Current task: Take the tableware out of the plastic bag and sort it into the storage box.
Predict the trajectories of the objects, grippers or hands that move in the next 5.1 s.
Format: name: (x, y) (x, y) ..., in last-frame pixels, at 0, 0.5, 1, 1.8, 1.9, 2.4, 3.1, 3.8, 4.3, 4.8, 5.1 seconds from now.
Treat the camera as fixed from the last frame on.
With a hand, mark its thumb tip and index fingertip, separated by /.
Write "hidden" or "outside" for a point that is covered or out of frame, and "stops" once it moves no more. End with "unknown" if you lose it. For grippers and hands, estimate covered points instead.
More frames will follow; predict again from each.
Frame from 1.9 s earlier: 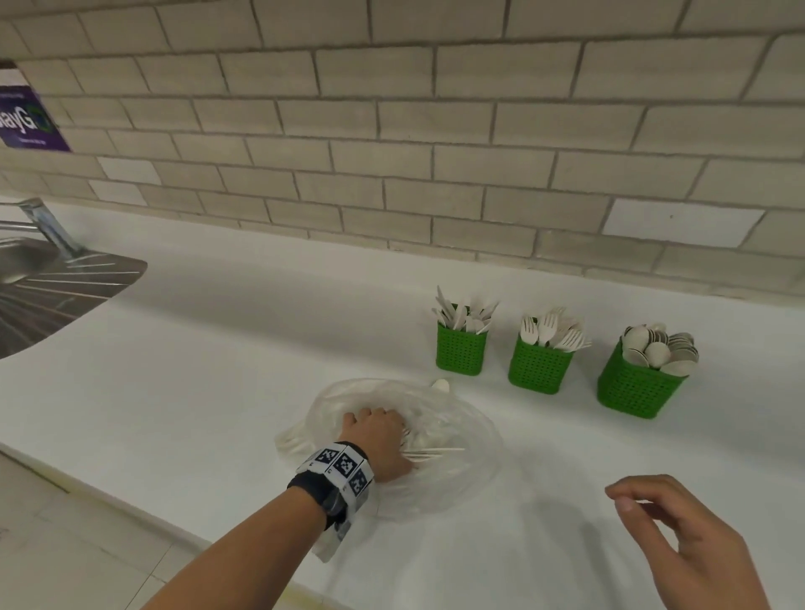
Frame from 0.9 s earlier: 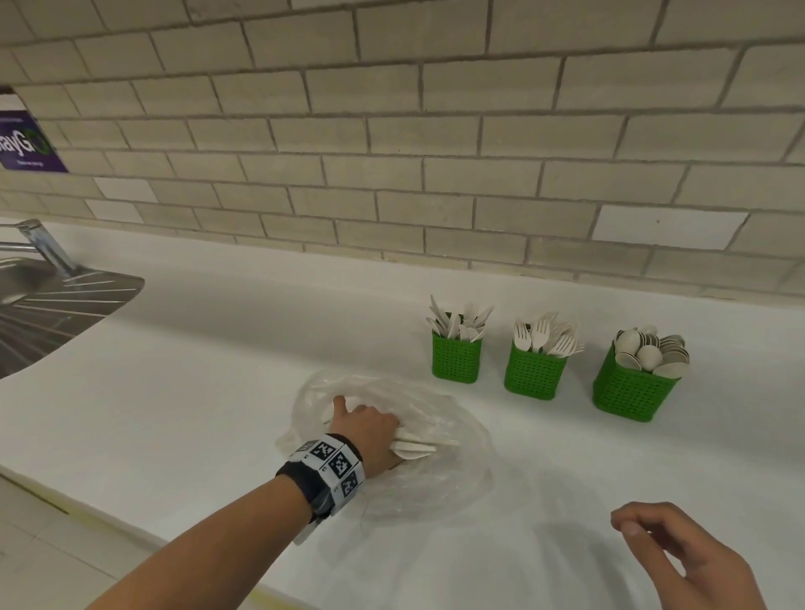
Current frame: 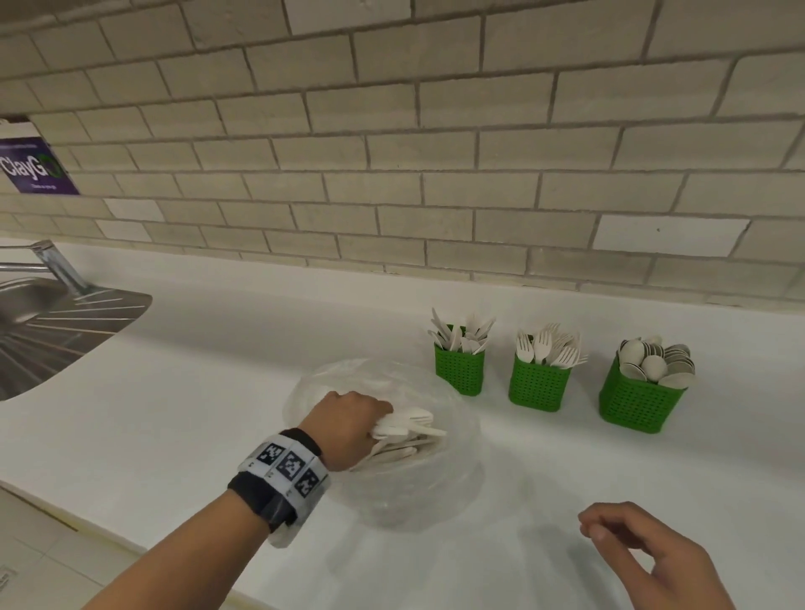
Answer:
bunch of white plastic cutlery: (392, 428) (330, 368) (513, 428) (545, 429) (538, 427) (496, 415) (476, 427) (510, 455) (502, 444) (495, 433) (474, 436)
white plastic spoon: hidden hidden hidden hidden hidden hidden (494, 461) (545, 451) (513, 424) hidden hidden
white plastic fork: hidden hidden hidden hidden hidden hidden hidden hidden hidden (532, 462) (566, 449)
white plastic fork: hidden hidden hidden hidden hidden hidden hidden hidden hidden (498, 473) (472, 473)
left hand: (386, 425)/(382, 428) (359, 339)/(354, 381) (565, 431)/(559, 415) (607, 453)/(564, 375) (598, 437)/(570, 414) (508, 360)/(506, 398) (475, 365)/(486, 390) (536, 408)/(571, 438) (532, 388)/(544, 407) (509, 368)/(517, 405) (506, 384)/(528, 396)
right hand: (588, 536)/(577, 529) (480, 466)/(476, 455) (551, 432)/(509, 410) (533, 443)/(509, 439) (533, 443)/(507, 439) (543, 448)/(515, 455) (509, 503)/(505, 489) (573, 400)/(552, 387) (537, 391)/(539, 351) (537, 519)/(544, 489) (648, 478)/(620, 480)

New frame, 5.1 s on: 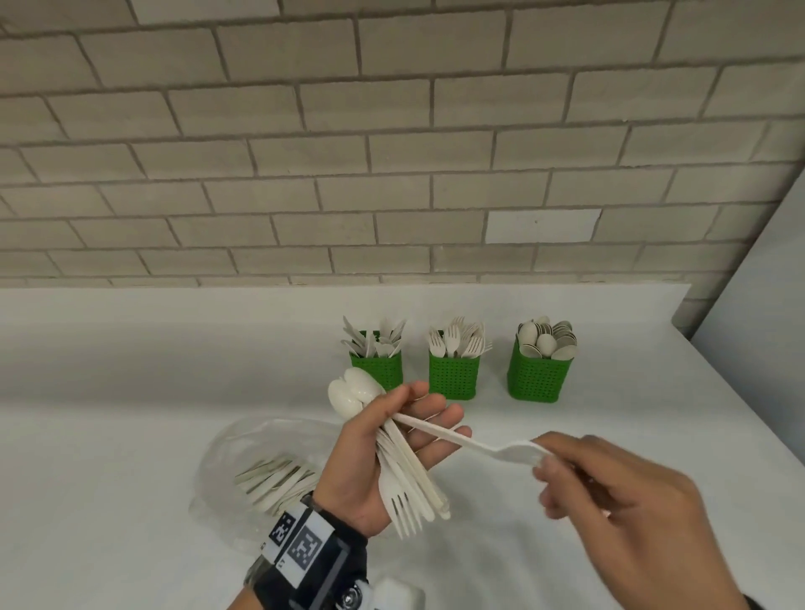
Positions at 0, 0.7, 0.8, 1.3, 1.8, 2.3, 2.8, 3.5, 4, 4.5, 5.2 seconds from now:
bunch of white plastic cutlery: (390, 447) (440, 459) (435, 456) (421, 417) (407, 421) (404, 427) (416, 446) (390, 428) (400, 432) (404, 427) (404, 425)
white plastic fork: (475, 441) (458, 421) (451, 415) hidden hidden hidden hidden hidden hidden hidden hidden
white plastic fork: (392, 484) hidden hidden hidden (454, 473) (479, 464) (415, 438) (389, 436) (395, 440) (397, 431) (393, 433)
left hand: (416, 387)/(437, 396) (476, 398)/(483, 425) (467, 390)/(476, 415) (433, 367)/(440, 393) (419, 370)/(424, 391) (414, 372)/(429, 394) (398, 371)/(448, 396) (424, 414)/(421, 396) (428, 431)/(449, 387) (434, 412)/(443, 380) (428, 408)/(430, 381)
right hand: (545, 453)/(524, 460) (459, 378)/(430, 357) (460, 384)/(429, 349) (450, 497)/(446, 488) (480, 512)/(478, 521) (532, 389)/(521, 384) (440, 353)/(429, 352) (445, 540)/(456, 497) (453, 489)/(443, 468) (461, 500)/(457, 448) (466, 515)/(459, 463)

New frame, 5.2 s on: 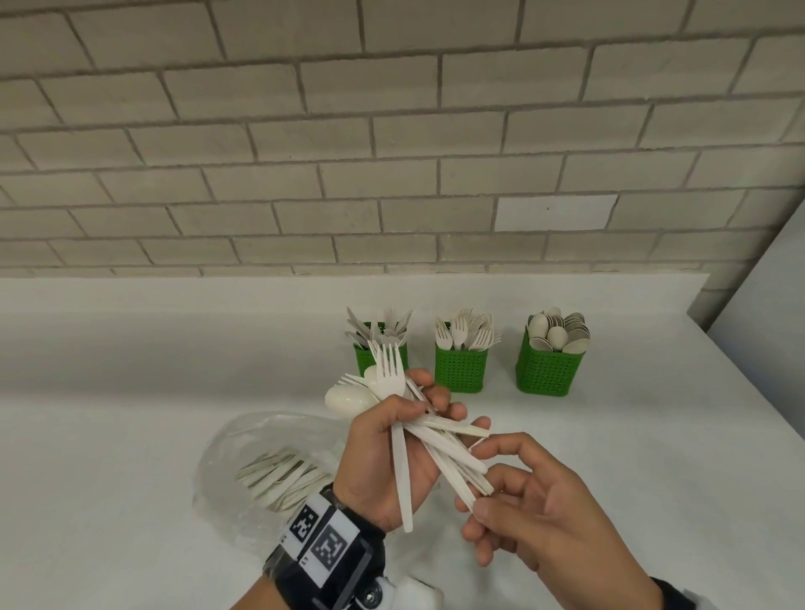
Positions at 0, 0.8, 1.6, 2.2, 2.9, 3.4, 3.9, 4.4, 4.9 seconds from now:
bunch of white plastic cutlery: (409, 425) (465, 409) (455, 433) (445, 432) (433, 446) (443, 451) (444, 452) (460, 453) (449, 461)
bunch of white plastic forks: hidden hidden hidden hidden hidden (579, 351) (494, 399) (557, 349) (506, 386)
left hand: (435, 408)/(437, 380) (471, 434)/(451, 408) (476, 448)/(461, 404) (456, 448)/(457, 399) (450, 433)/(476, 427) (461, 448)/(481, 433) (467, 441)/(488, 440) (481, 453)/(480, 456) (481, 464)/(473, 466)
right hand: (475, 521)/(467, 465) (488, 422)/(470, 363) (470, 414)/(479, 371) (497, 404)/(486, 360) (460, 411)/(467, 402) (599, 296)/(609, 293) (472, 389)/(455, 401) (526, 320)/(512, 303) (472, 373)/(480, 391)

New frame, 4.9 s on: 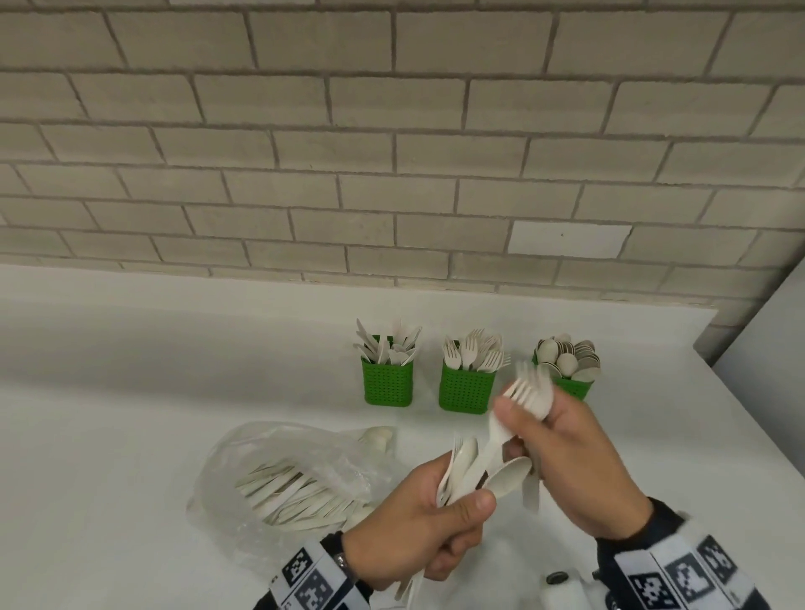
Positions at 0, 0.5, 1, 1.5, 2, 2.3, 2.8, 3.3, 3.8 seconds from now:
bunch of white plastic cutlery: (463, 488) (453, 477) (445, 470) (412, 451) (395, 456) (391, 411) (383, 402) (407, 408) (414, 410)
bunch of white plastic forks: (526, 415) (542, 383) (478, 436) (538, 387) (524, 291) (476, 282) (467, 317) (469, 324) (462, 350)
left hand: (497, 494)/(485, 495) (480, 493)/(453, 483) (460, 486)/(438, 471) (453, 463)/(411, 448) (418, 463)/(401, 454) (408, 413)/(389, 416) (401, 411)/(383, 416) (424, 417)/(412, 422) (431, 420)/(417, 424)
right hand: (492, 399)/(498, 418) (520, 354)/(510, 338) (440, 459)/(458, 447) (526, 350)/(516, 355) (525, 240)/(523, 241) (457, 250)/(465, 261) (445, 315)/(455, 298) (457, 299)/(466, 305) (446, 326)/(452, 329)

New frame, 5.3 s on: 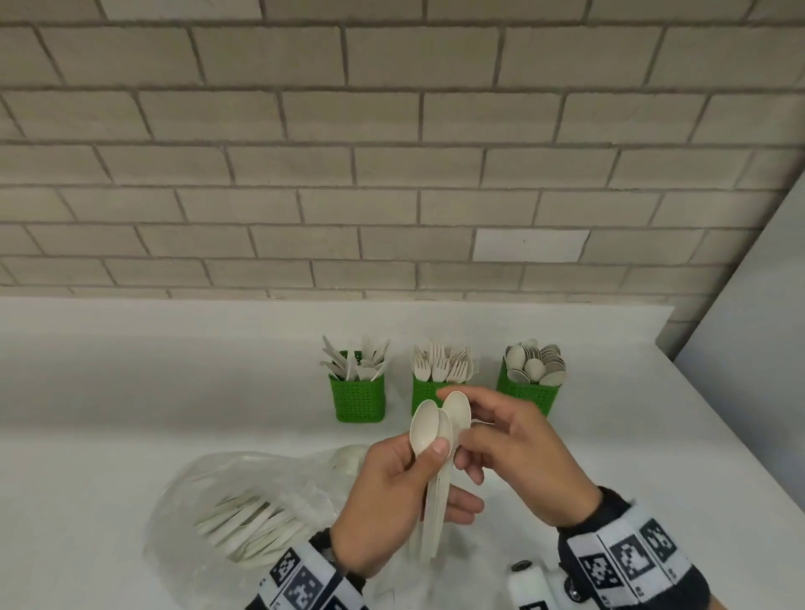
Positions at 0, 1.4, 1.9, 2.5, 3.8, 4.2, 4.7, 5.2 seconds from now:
bunch of white plastic cutlery: (438, 453) (507, 459) (561, 333) (546, 340) (531, 362) stops
left hand: (444, 439)/(462, 464) (508, 472)/(516, 509) (435, 437)/(442, 428) (366, 444)/(380, 450) (319, 407)/(341, 426) (235, 466)/(238, 501) (316, 551)/(314, 534) (343, 554)/(355, 553)
right hand: (455, 434)/(436, 396) (502, 444)/(499, 447) (600, 312)/(576, 302) (569, 314)/(548, 305) (520, 376)/(527, 340) (532, 458)/(519, 437) (544, 572)/(520, 552) (578, 597)/(549, 592)

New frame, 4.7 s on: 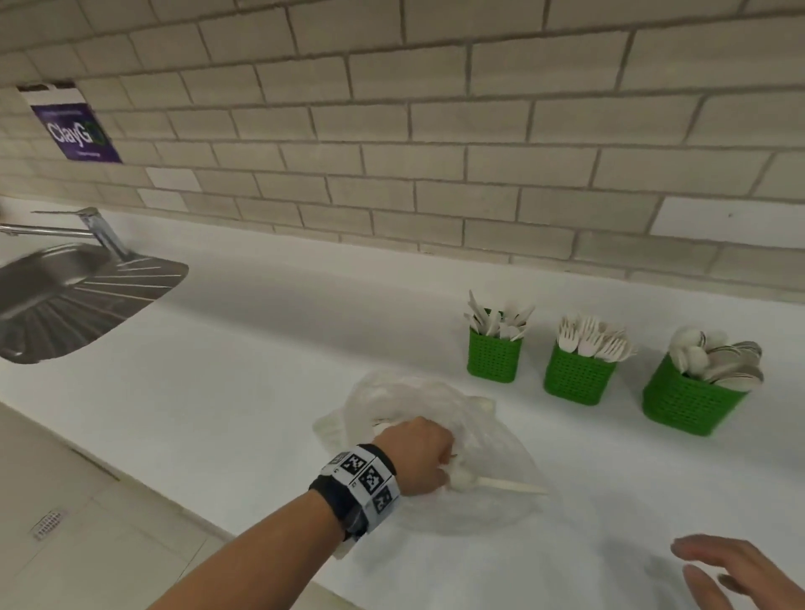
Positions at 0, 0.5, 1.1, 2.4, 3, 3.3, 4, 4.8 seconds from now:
clear plastic bag: (434, 453) (434, 453) (434, 453) (434, 453) (467, 445) (463, 456) (448, 449) (448, 449)
bunch of white plastic spoons and forks: hidden (469, 474) (451, 444) (459, 431) (469, 450) (462, 422) (556, 339) (581, 389)
left hand: (444, 472)/(443, 458) (470, 481)/(479, 485) (424, 427)/(441, 422) (441, 426)/(443, 409) (447, 443)/(458, 441) (473, 421)/(457, 425) (618, 348)/(604, 337) (655, 383)/(617, 376)
right hand: (698, 567)/(670, 539) (741, 607)/(699, 591) (709, 586)/(698, 588) outside/(674, 603) (551, 440)/(552, 440) (540, 456)/(544, 453) (651, 385)/(588, 371) (613, 399)/(565, 378)

